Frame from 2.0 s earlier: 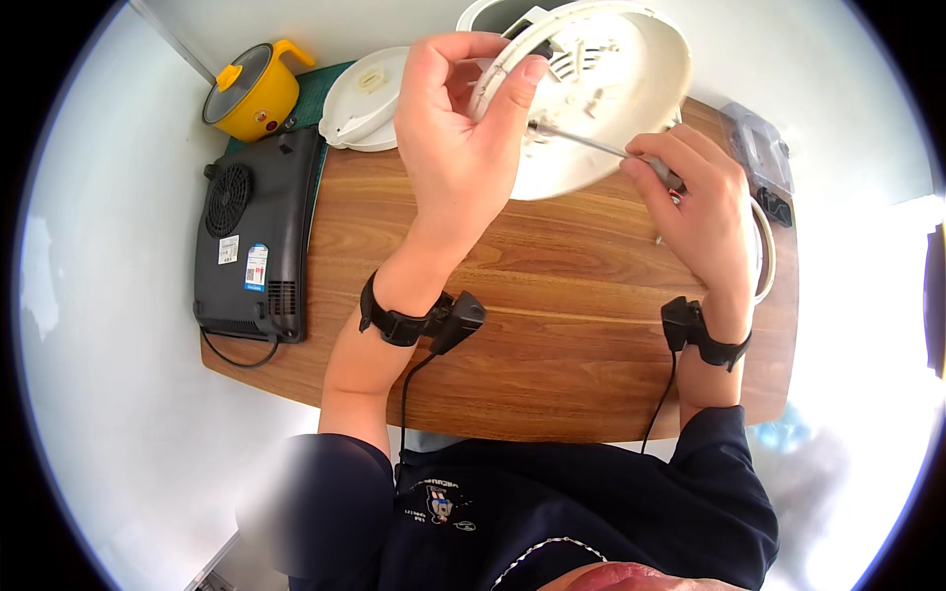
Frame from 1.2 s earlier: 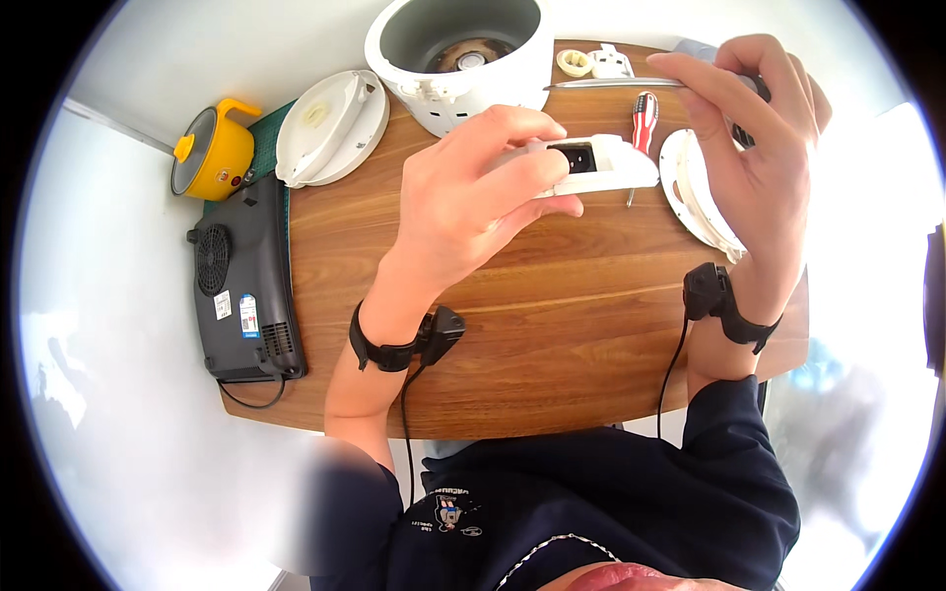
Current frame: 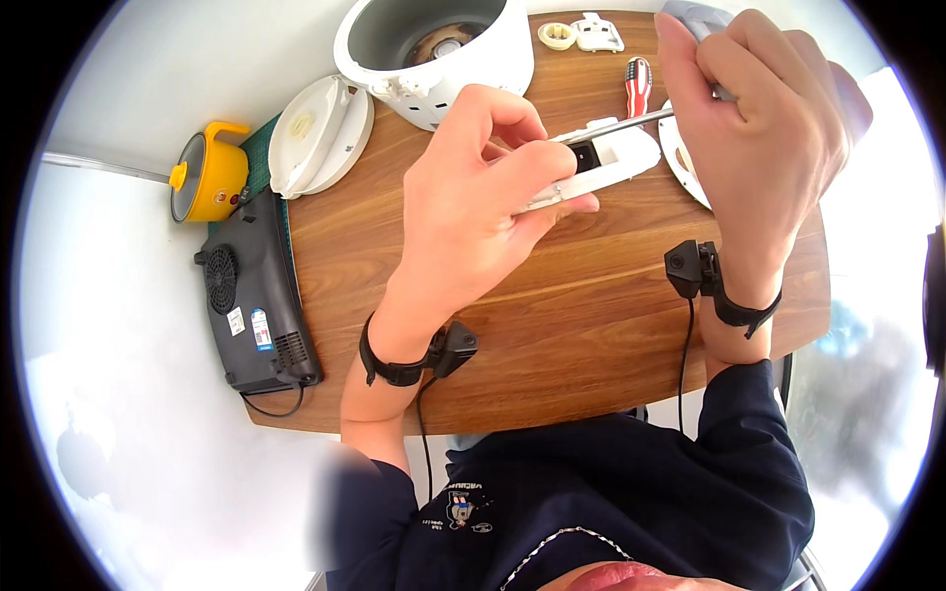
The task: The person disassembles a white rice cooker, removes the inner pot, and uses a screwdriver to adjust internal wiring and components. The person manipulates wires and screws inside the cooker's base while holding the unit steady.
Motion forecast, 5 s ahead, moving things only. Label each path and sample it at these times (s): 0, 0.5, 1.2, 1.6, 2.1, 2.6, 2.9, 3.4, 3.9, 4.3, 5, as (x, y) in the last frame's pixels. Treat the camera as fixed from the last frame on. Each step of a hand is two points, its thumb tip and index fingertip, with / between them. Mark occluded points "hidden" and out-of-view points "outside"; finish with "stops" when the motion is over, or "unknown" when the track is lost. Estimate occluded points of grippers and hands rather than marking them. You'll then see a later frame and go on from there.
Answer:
white round cooker base cover: (576, 165) (581, 174) (595, 177) (599, 180) (605, 185) (608, 178) (578, 148) (475, 102) (421, 73) (416, 71) (355, 34)
black power socket: (584, 157) (579, 162) (603, 162) (612, 161) (616, 161) (612, 180) (591, 153) (380, 70) (306, 79) (292, 85) hidden
gray-handled screwdriver: (677, 109) (663, 111) (662, 126) (620, 140) (605, 143) (615, 139) (597, 130) (576, 120) (560, 114) (553, 113) (587, 79)
left hand: (585, 208)/(569, 169) (580, 202)/(575, 132) (602, 197)/(586, 138) (614, 195)/(583, 148) (611, 193)/(585, 153) (600, 204)/(575, 152) (589, 179)/(552, 121) (352, 60)/(388, 59) (283, 76)/(305, 63) (316, 78)/(274, 65) (275, 103)/(296, 96)
right hand: (687, 32)/(721, 88) (688, 26)/(721, 87) (684, 41)/(717, 100) (629, 44)/(682, 109) (612, 37)/(661, 84) (608, 22)/(662, 71) (765, 7)/(780, 61) (639, 50)/(641, 54) (503, 50)/(497, 74) (495, 55)/(492, 75) outside/(509, 5)

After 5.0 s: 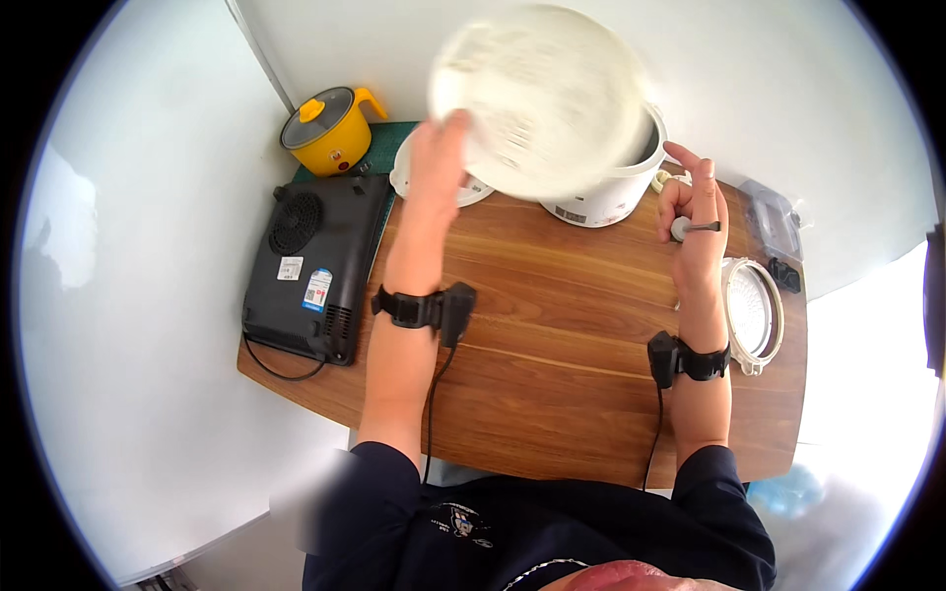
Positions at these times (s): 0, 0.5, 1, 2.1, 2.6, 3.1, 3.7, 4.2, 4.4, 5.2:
white round cooker base cover: (538, 103) (443, 134) (452, 141) (462, 143) stops
gray-handled screwdriver: (689, 228) (689, 232) (675, 232) (795, 234) (798, 242) (775, 203) (730, 232) (723, 226) stops
red and white screwdriver: (706, 253) (706, 253) (706, 253) (706, 253) (706, 253) (706, 253) (706, 253) (706, 253) (706, 253) (680, 252)
white rice cooker body: (613, 177) (613, 177) (613, 177) (613, 177) (613, 177) (601, 152) (597, 152) (595, 152) (591, 152) (592, 167)
left hand: (459, 115)/(470, 121) (395, 141)/(408, 158) (397, 152)/(380, 155) (574, 173)/(595, 170) (566, 174)/(582, 149) (573, 184)/(571, 158) (578, 190)/(589, 166) (582, 192)/(596, 162) (582, 194)/(590, 167) (599, 207)/(592, 189)
right hand: (705, 156)/(660, 153) (687, 158)/(652, 150) (677, 158)/(645, 154) (812, 231)/(790, 205) (816, 223)/(791, 194) (745, 197)/(752, 189) (706, 219)/(724, 224) (722, 210)/(727, 207) (707, 241)/(697, 233) (683, 255)/(683, 242)

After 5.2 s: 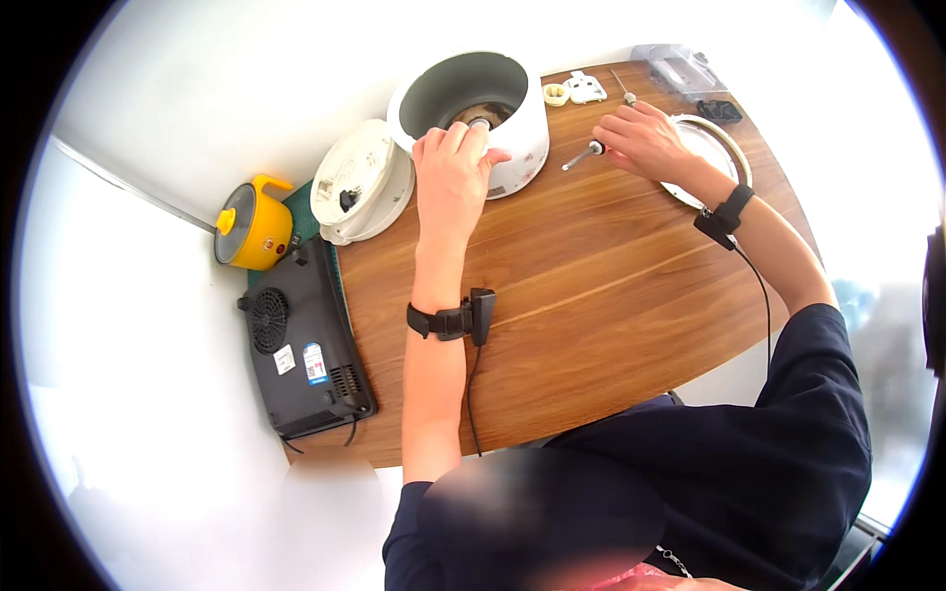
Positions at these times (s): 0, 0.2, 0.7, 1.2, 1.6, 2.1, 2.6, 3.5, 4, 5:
red and white screwdriver: (597, 146) (598, 144) (647, 73) (626, 91) (621, 104) (627, 124) (628, 107) (646, 158) (612, 90) (598, 74)
white rice cooker body: (470, 123) (485, 117) (506, 118) (510, 128) (505, 151) (509, 168) (512, 171) (514, 180) stops
left hand: (503, 152)/(486, 140) (484, 141)/(458, 130) (370, 128)/(408, 116) (422, 145)/(443, 134) (426, 147)/(441, 137) (425, 148)/(443, 136) (388, 141)/(406, 131) (398, 126)/(416, 116) (383, 176)/(400, 146) (398, 189)/(431, 155)
right hand: (610, 148)/(602, 136) (609, 143)/(603, 132) (639, 64)/(632, 55) (621, 64)/(600, 70) (606, 78)/(591, 95) (609, 107)/(601, 121) (608, 94)/(598, 102) (635, 175)/(628, 159) (592, 82)/(593, 87) (591, 82)/(585, 68)

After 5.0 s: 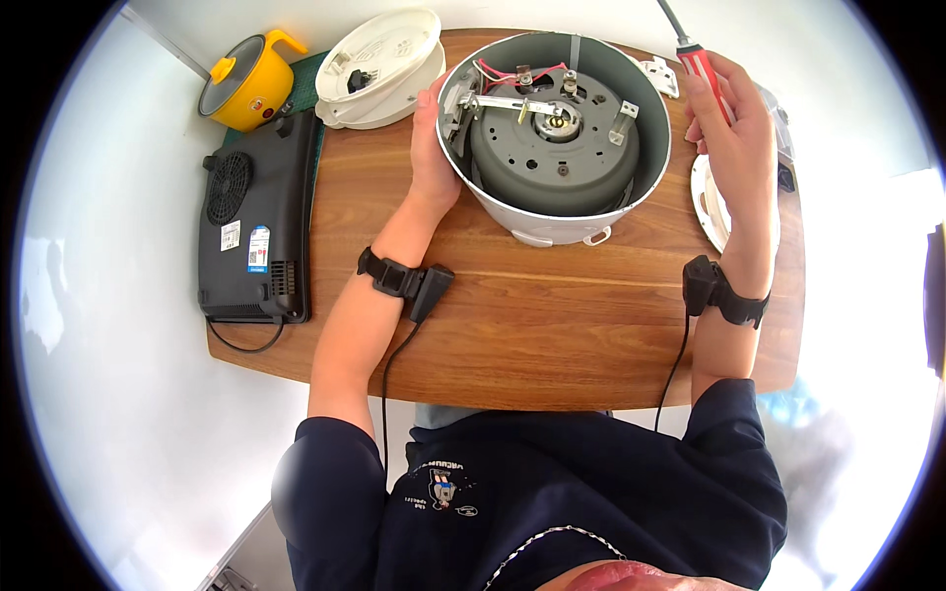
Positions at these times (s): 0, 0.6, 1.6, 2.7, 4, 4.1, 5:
red and white screwdriver: (701, 74) (724, 74) (752, 71) (738, 82) (734, 76) (719, 81) (677, 114)
white rice cooker body: (554, 136) (564, 139) (572, 130) (565, 156) (564, 138) (572, 145) (586, 141)
left hand: (420, 87)/(472, 66) (447, 101)/(473, 85) (409, 69)/(464, 69) (431, 99)/(484, 107) (574, 214)/(508, 213) (588, 231)/(523, 221) (624, 223)/(577, 217)
right hand: (691, 76)/(688, 61) (719, 75)/(702, 55) (747, 70)/(726, 52) (723, 97)/(724, 52) (715, 87)/(729, 51) (704, 94)/(719, 54) (681, 138)/(682, 94)

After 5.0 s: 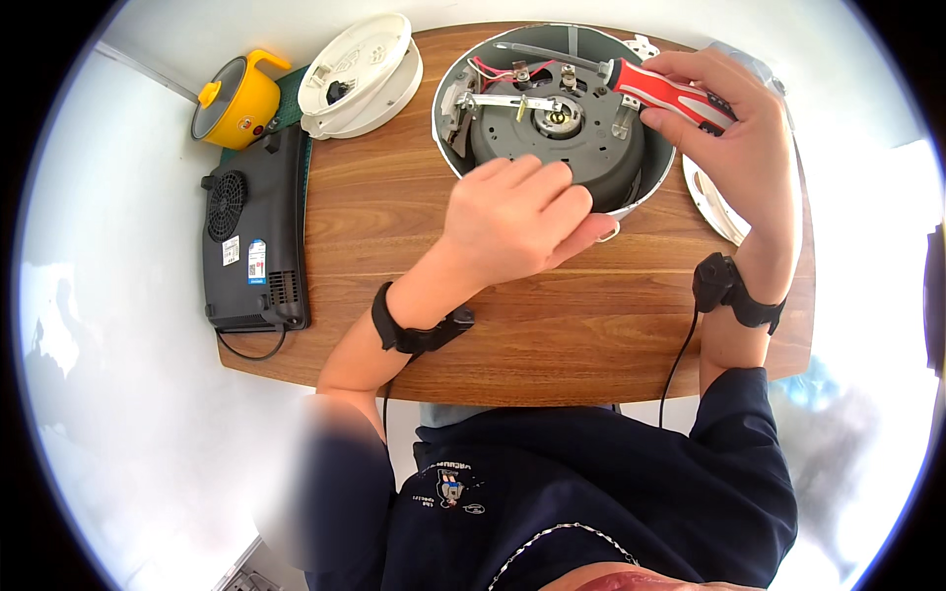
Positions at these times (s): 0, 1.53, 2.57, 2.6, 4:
red and white screwdriver: (650, 89) (559, 141) (543, 161) (540, 162) outside
left hand: (604, 210)/(553, 208) (432, 100)/(476, 71) (420, 105)/(472, 79) (419, 104)/(472, 79) (471, 99)/(490, 60)
right hand: (657, 113)/(653, 67) (583, 156)/(580, 129) (560, 171)/(557, 143) (553, 173)/(551, 145) outside

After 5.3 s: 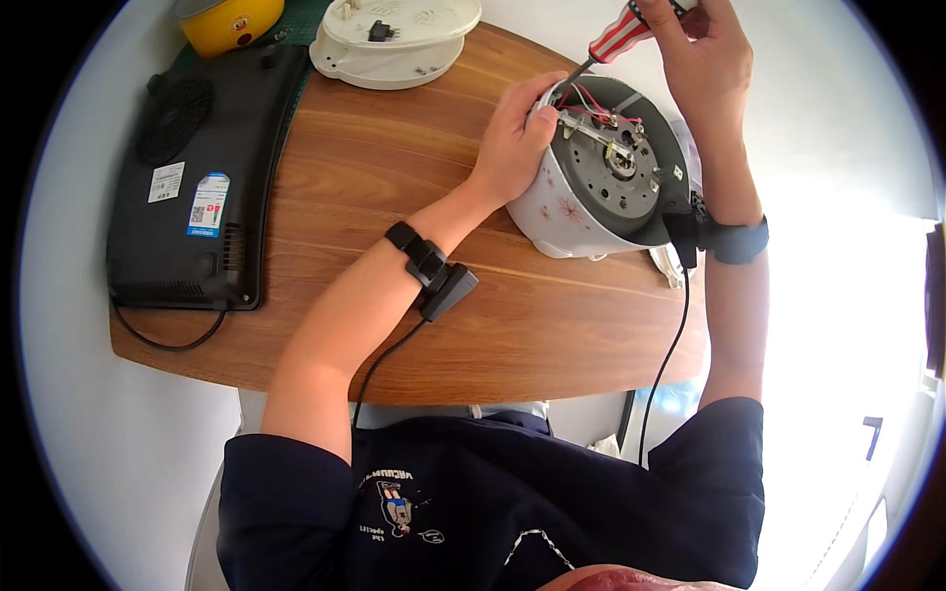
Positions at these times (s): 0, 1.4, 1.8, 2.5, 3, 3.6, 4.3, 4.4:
right hand: outside (666, 13)/outside (662, 9)/outside (651, 7)/outside outside (659, 14)/outside outside outside

